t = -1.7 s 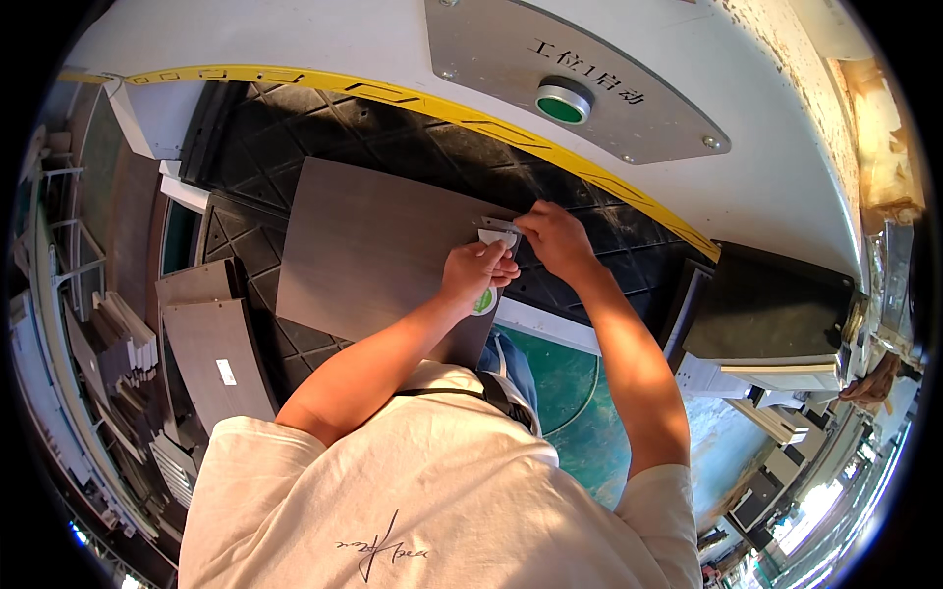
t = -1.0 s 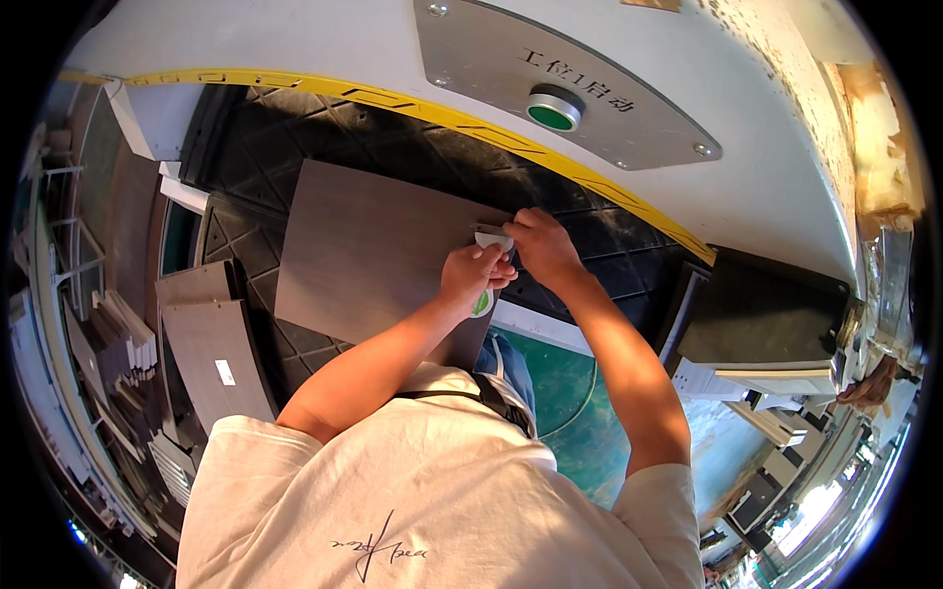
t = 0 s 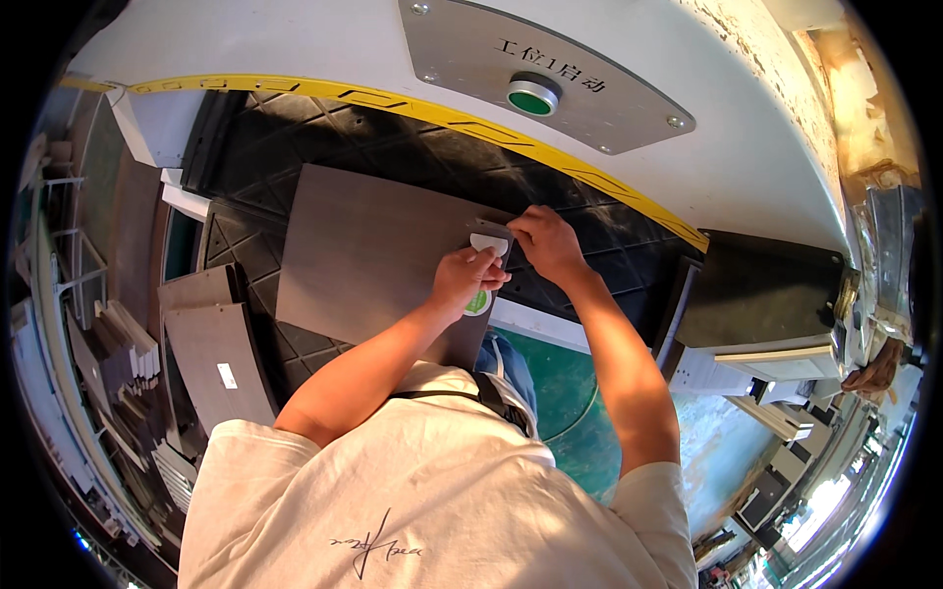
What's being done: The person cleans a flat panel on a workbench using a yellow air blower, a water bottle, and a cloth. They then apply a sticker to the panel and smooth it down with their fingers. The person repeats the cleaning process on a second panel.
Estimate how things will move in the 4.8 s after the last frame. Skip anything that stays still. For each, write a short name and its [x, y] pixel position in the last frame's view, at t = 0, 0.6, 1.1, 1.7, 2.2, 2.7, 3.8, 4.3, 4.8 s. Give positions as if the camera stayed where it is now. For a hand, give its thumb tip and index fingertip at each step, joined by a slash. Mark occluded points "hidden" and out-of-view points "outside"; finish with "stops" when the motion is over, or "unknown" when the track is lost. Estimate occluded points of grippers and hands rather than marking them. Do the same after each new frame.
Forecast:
small metal scraper blade: [494, 225] [491, 225] [491, 230] [488, 229] [493, 233] [488, 237] [480, 235] [470, 233] [494, 230]
left hand: [495, 247]/[497, 263] [496, 250]/[498, 266] [492, 252]/[496, 269] [491, 255]/[494, 270] [488, 259]/[491, 276] [487, 262]/[490, 279] [484, 265]/[484, 283] stops
right hand: [517, 229]/[513, 227] [514, 234]/[507, 229] [517, 236]/[511, 232] [513, 236]/[506, 229] [515, 240]/[508, 230] [508, 240]/[503, 233] [504, 246]/[495, 237] [493, 237]/[488, 231] [511, 235]/[508, 231]

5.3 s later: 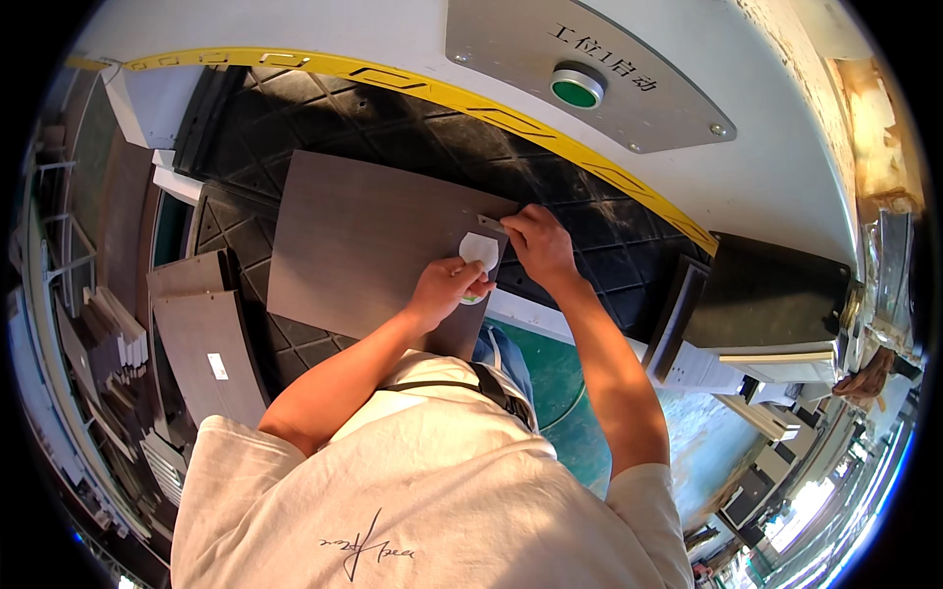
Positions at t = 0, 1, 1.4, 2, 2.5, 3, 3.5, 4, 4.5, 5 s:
small metal scraper blade: [492, 224] [484, 234] [479, 232] [467, 230] [491, 226] [470, 233] [466, 228] [486, 232] [482, 241] [479, 242]
left hand: [480, 262]/[481, 278] [479, 267]/[483, 284] [479, 268]/[483, 284] [477, 268]/[481, 286] [478, 272]/[482, 289] [477, 272]/[481, 290] [475, 274]/[479, 290] [475, 276]/[476, 293] stops
right hand: [510, 228]/[507, 223] [502, 239]/[499, 233] [499, 240]/[494, 234] [491, 236]/[486, 231] [508, 233]/[504, 228] [490, 239]/[485, 234] [487, 230]/[483, 228] [505, 235]/[501, 231] [504, 246]/[499, 242] [502, 252]/[496, 246]

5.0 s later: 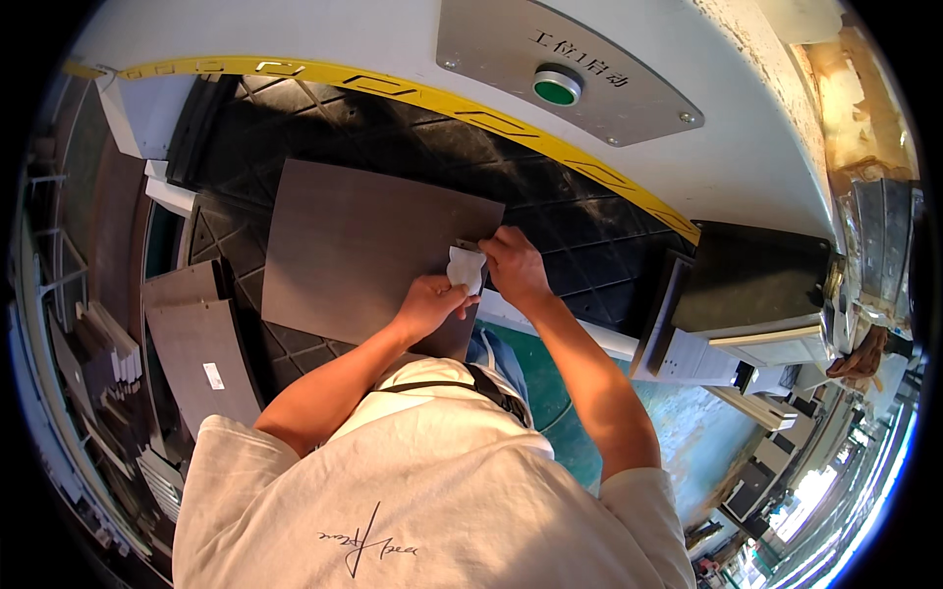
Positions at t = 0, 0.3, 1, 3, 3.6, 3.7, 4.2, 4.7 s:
white and green sticker: [466, 269] [466, 270] [464, 273] [461, 285] [461, 289] stops
left hand: [466, 285]/[467, 301] [465, 286]/[466, 302] [463, 292]/[461, 309] [458, 310]/[462, 321] [455, 316]/[456, 329] [455, 317]/[456, 330] [452, 321]/[452, 333] [452, 324]/[451, 337]

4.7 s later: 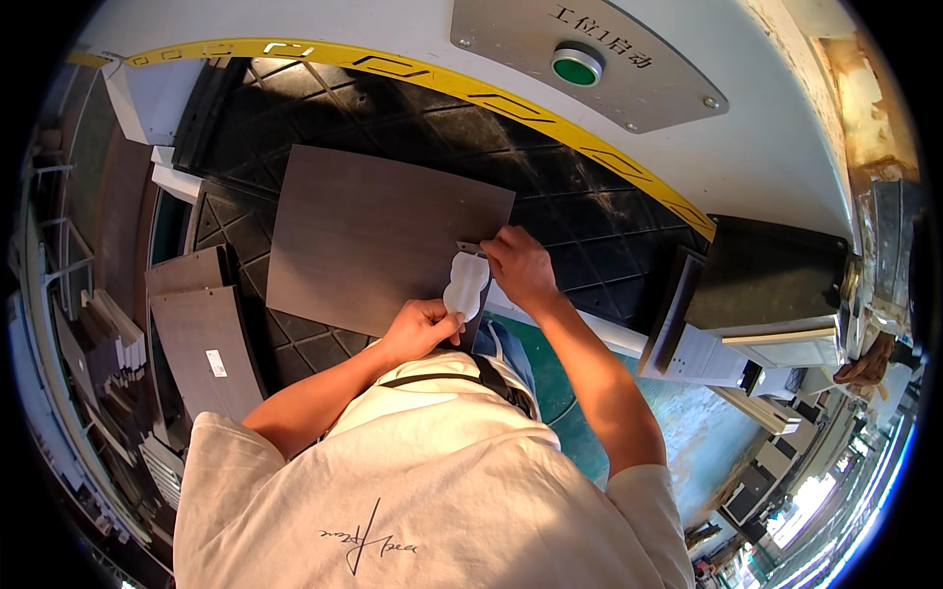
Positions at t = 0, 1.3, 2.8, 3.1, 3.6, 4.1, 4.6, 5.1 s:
left hand: [460, 316]/[458, 329] [461, 322]/[455, 337] [460, 329]/[455, 342] [459, 330]/[453, 344] [459, 333]/[455, 347] stops

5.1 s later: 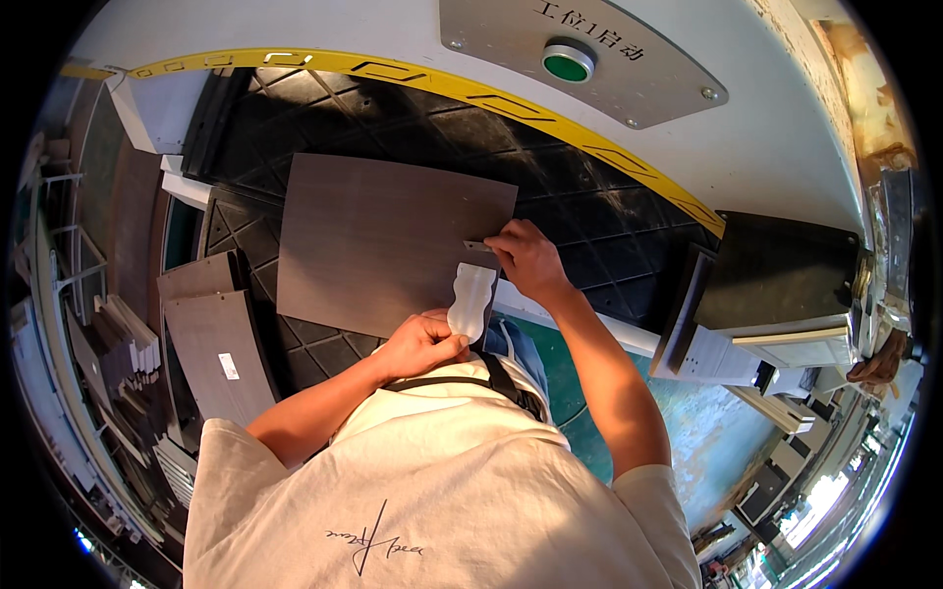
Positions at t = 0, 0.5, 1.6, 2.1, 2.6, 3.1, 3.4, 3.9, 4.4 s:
small metal scraper blade: [479, 246] [477, 247] [466, 261] [466, 260] [477, 259] [477, 260] [477, 260] [475, 261] [467, 271]
right hand: [499, 248]/[491, 243] [499, 254]/[490, 248] [488, 270]/[477, 258] [486, 267]/[477, 258] [493, 258]/[487, 254] [493, 260]/[488, 255] [495, 261]/[488, 255] [494, 264]/[487, 258] [489, 281]/[480, 268]

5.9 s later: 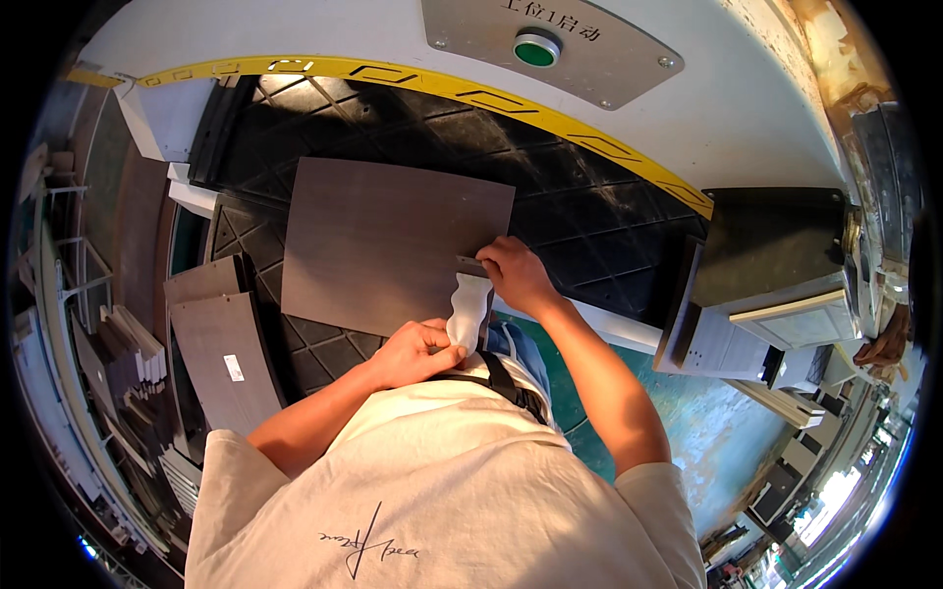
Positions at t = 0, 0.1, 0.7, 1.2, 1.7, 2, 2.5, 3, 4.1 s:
left hand: [463, 352]/[461, 360] [462, 352]/[461, 361] [462, 353]/[460, 362] [459, 357]/[458, 363] [457, 359]/[454, 365] [453, 359]/[452, 367] [451, 361]/[449, 368] [452, 363]/[446, 370] [451, 371]/[443, 376]
right hand: [488, 261]/[483, 258] [489, 262]/[484, 260] [491, 270]/[486, 267] [492, 264]/[487, 264] [492, 265]/[487, 264] [491, 268]/[486, 266] [488, 280]/[479, 272] stops

